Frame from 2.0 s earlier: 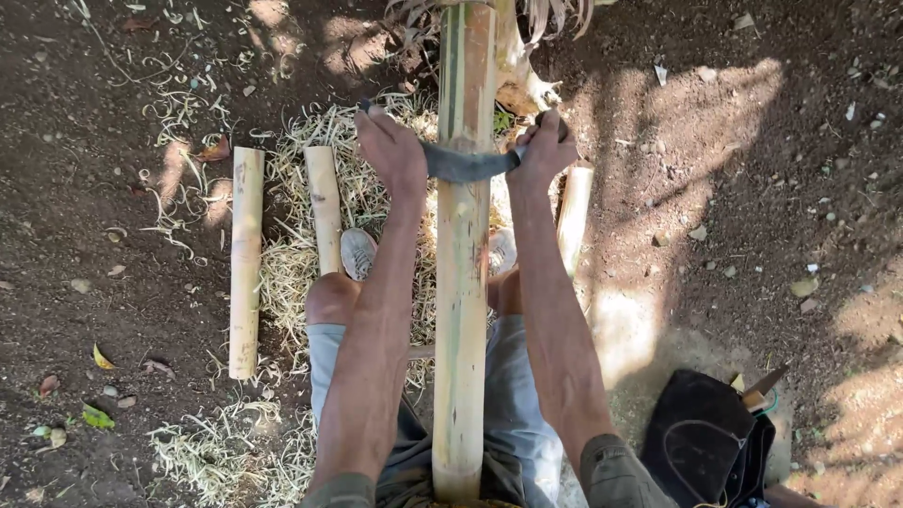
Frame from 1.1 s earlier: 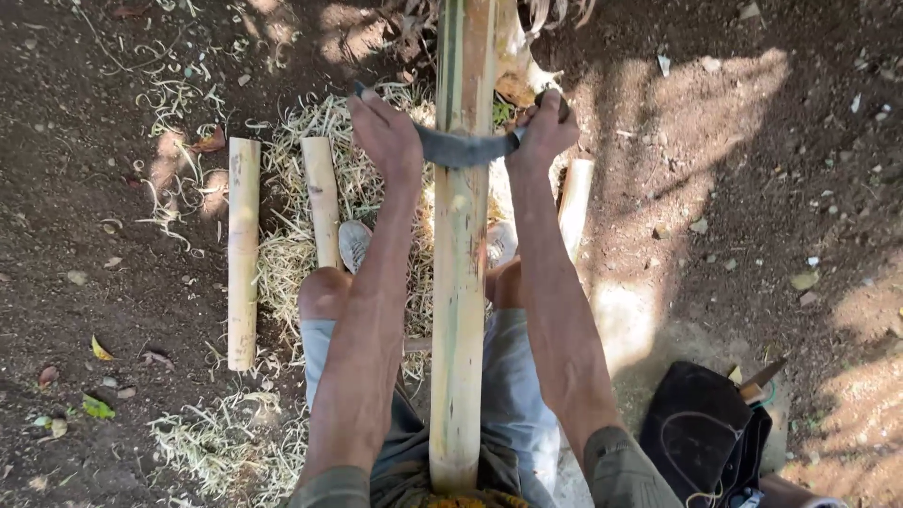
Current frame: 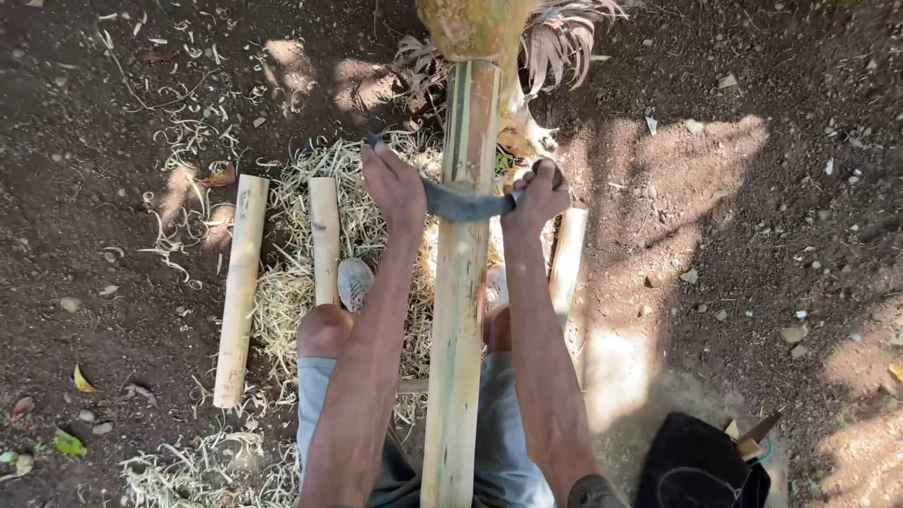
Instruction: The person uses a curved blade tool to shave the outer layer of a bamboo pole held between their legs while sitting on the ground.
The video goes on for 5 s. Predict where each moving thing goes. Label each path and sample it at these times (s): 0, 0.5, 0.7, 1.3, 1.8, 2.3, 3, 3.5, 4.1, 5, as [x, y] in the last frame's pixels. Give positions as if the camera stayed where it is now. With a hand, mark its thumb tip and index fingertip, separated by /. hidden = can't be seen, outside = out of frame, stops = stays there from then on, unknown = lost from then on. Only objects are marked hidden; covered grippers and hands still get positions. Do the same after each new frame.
curved dark blade knife: [467, 206] [468, 225] [469, 199] [468, 203] [466, 200] [468, 212] [471, 216] [472, 196] [465, 224] [461, 209]
left hand: [384, 144]/[397, 147] [382, 171]/[399, 178] [385, 144]/[400, 157] [383, 156]/[397, 168] [385, 155]/[400, 164] [387, 163]/[402, 166] [391, 168]/[407, 178] [393, 153]/[404, 161] [385, 175]/[400, 182] [379, 163]/[391, 170]
right hand: [545, 163]/[541, 168] [551, 167]/[548, 172] [547, 154]/[542, 160] [548, 155]/[547, 160] [546, 146]/[547, 153] [549, 154]/[551, 163] [554, 158]/[554, 162] [549, 139]/[549, 148] [541, 174]/[535, 182] [533, 158]/[531, 166]

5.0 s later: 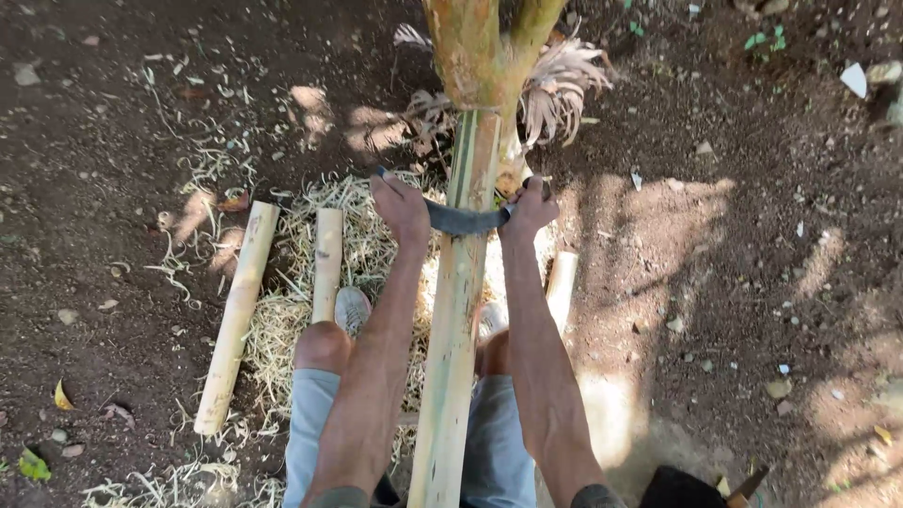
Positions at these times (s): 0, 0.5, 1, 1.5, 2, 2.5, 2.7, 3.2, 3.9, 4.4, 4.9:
curved dark blade knife: [463, 222] [458, 234] [458, 233] [461, 227] [462, 233] [462, 229] [462, 259] [473, 179] [467, 262] stops
left hand: [388, 173]/[398, 181] [380, 189]/[373, 185] [385, 177]/[388, 173] [393, 167]/[399, 175] [391, 174]/[402, 176] [391, 181]/[402, 186] [383, 207]/[393, 211] [395, 131]/[409, 135] [388, 219]/[401, 226] [395, 213]/[408, 216] [403, 211]/[413, 216]
right hand: [533, 178]/[530, 186] [525, 190]/[518, 196] [527, 195]/[520, 200] [527, 188]/[520, 198] [535, 195]/[525, 203] [541, 184]/[536, 190] [532, 214]/[528, 217] [553, 125]/[546, 136] [540, 208]/[537, 213] [540, 217]/[535, 220] [545, 216]/[542, 223]

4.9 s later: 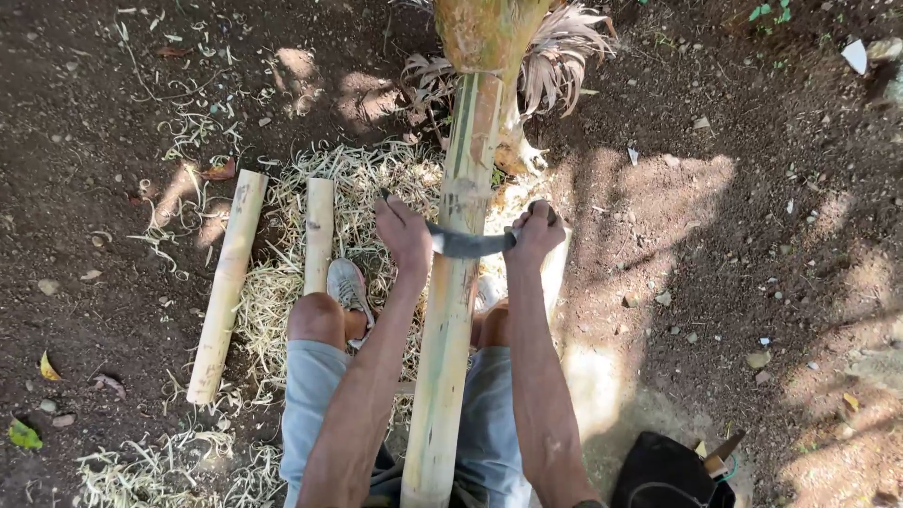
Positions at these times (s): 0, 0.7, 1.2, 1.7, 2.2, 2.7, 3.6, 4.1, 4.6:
curved dark blade knife: [467, 246] [467, 230] [465, 240] [468, 209] [472, 210] [477, 197] [473, 251] [467, 245] [467, 218]
left hand: [396, 197]/[407, 201] [396, 178]/[410, 185] [394, 191]/[407, 194] [399, 164]/[412, 172] [395, 169]/[408, 180] [401, 155]/[413, 161] [393, 203]/[406, 206] [388, 203]/[402, 209] [392, 174]/[404, 180]
right hand: [539, 202]/[536, 209] [540, 192]/[535, 200] [535, 197]/[531, 205] [542, 168]/[535, 174] [549, 160]/[548, 172] [554, 148]/[551, 157] [551, 193]/[549, 200] [541, 190]/[538, 195] [545, 162]/[539, 178]

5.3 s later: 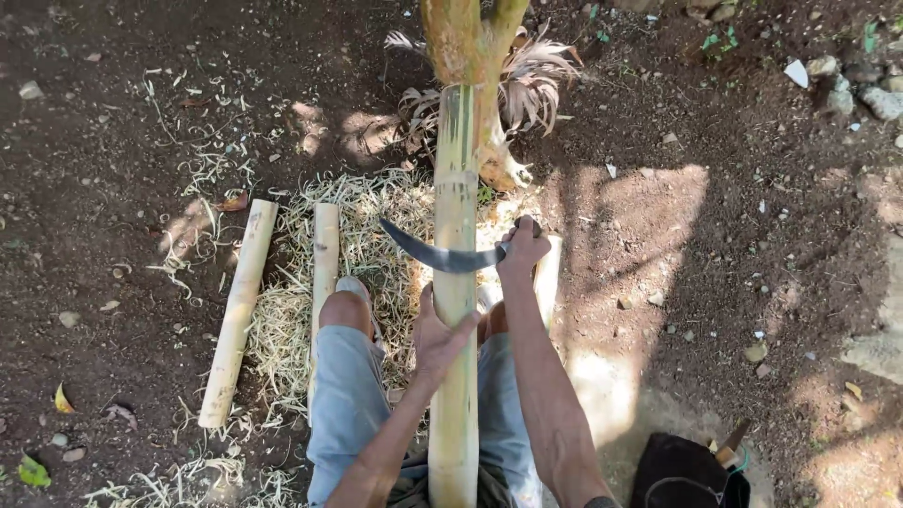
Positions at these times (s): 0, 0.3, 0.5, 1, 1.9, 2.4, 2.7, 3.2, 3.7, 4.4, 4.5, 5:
curved dark blade knife: [457, 261] [462, 246] [461, 228] [462, 198] [459, 215] [458, 208] [459, 205] [459, 200] [457, 185] [455, 222] stops
long bamboo pole with green stripes: [454, 296] [457, 287] [454, 262] stops
left hand: [478, 315]/[441, 280] [440, 267]/[422, 265] [403, 175]/[413, 193] [399, 140]/[405, 158] [395, 156]/[405, 169] [399, 149]/[407, 160] [395, 144]/[410, 158] [396, 146]/[404, 150] [388, 138]/[399, 155] [390, 169]/[402, 179] [388, 160]/[391, 168] [388, 174]/[401, 183]
right hand: [525, 216]/[521, 223] [531, 209]/[527, 213] [525, 199]/[519, 203] [528, 168]/[522, 173] [514, 185]/[508, 189] [510, 182]/[505, 186] [516, 177]/[511, 183] [519, 164]/[513, 169] [520, 154]/[515, 157] [524, 176]/[516, 185] stops

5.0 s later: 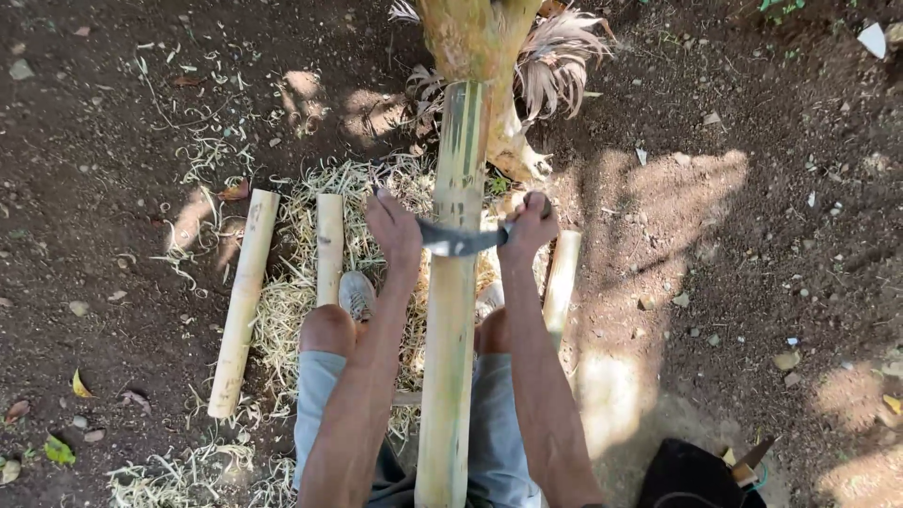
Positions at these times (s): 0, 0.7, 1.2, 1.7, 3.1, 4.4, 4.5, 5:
curved dark blade knife: [460, 243] [460, 242] [460, 259] [468, 234] [467, 224] [470, 213] [463, 232] [473, 226]
left hand: [383, 193]/[398, 201] [381, 195]/[398, 204] [387, 211]/[398, 219] [394, 195]/[408, 204] [387, 183]/[403, 195] [388, 174]/[397, 181] [385, 188]/[398, 198] [396, 181]/[410, 194]
right hand: [536, 194]/[529, 202] [534, 194]/[529, 199] [536, 201]/[527, 213] [540, 185]/[536, 191] [545, 174]/[545, 176] [547, 151]/[541, 165] [542, 174]/[538, 187] [546, 176]/[539, 186]

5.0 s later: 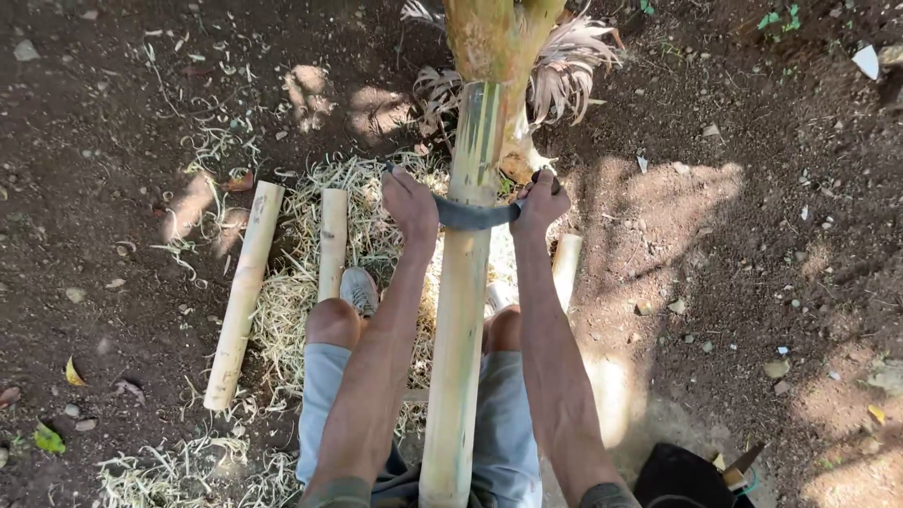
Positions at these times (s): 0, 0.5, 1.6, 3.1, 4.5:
curved dark blade knife: [473, 217] [474, 200] [469, 195] [474, 208] [469, 198]
left hand: [399, 169]/[413, 183] [398, 146]/[410, 157] [389, 151]/[403, 167] [401, 148]/[411, 160] [389, 151]/[401, 160]
right hand: [545, 172]/[538, 181] [550, 152]/[543, 163] [552, 143]/[548, 154] [556, 161]/[546, 172] [539, 150]/[535, 157]

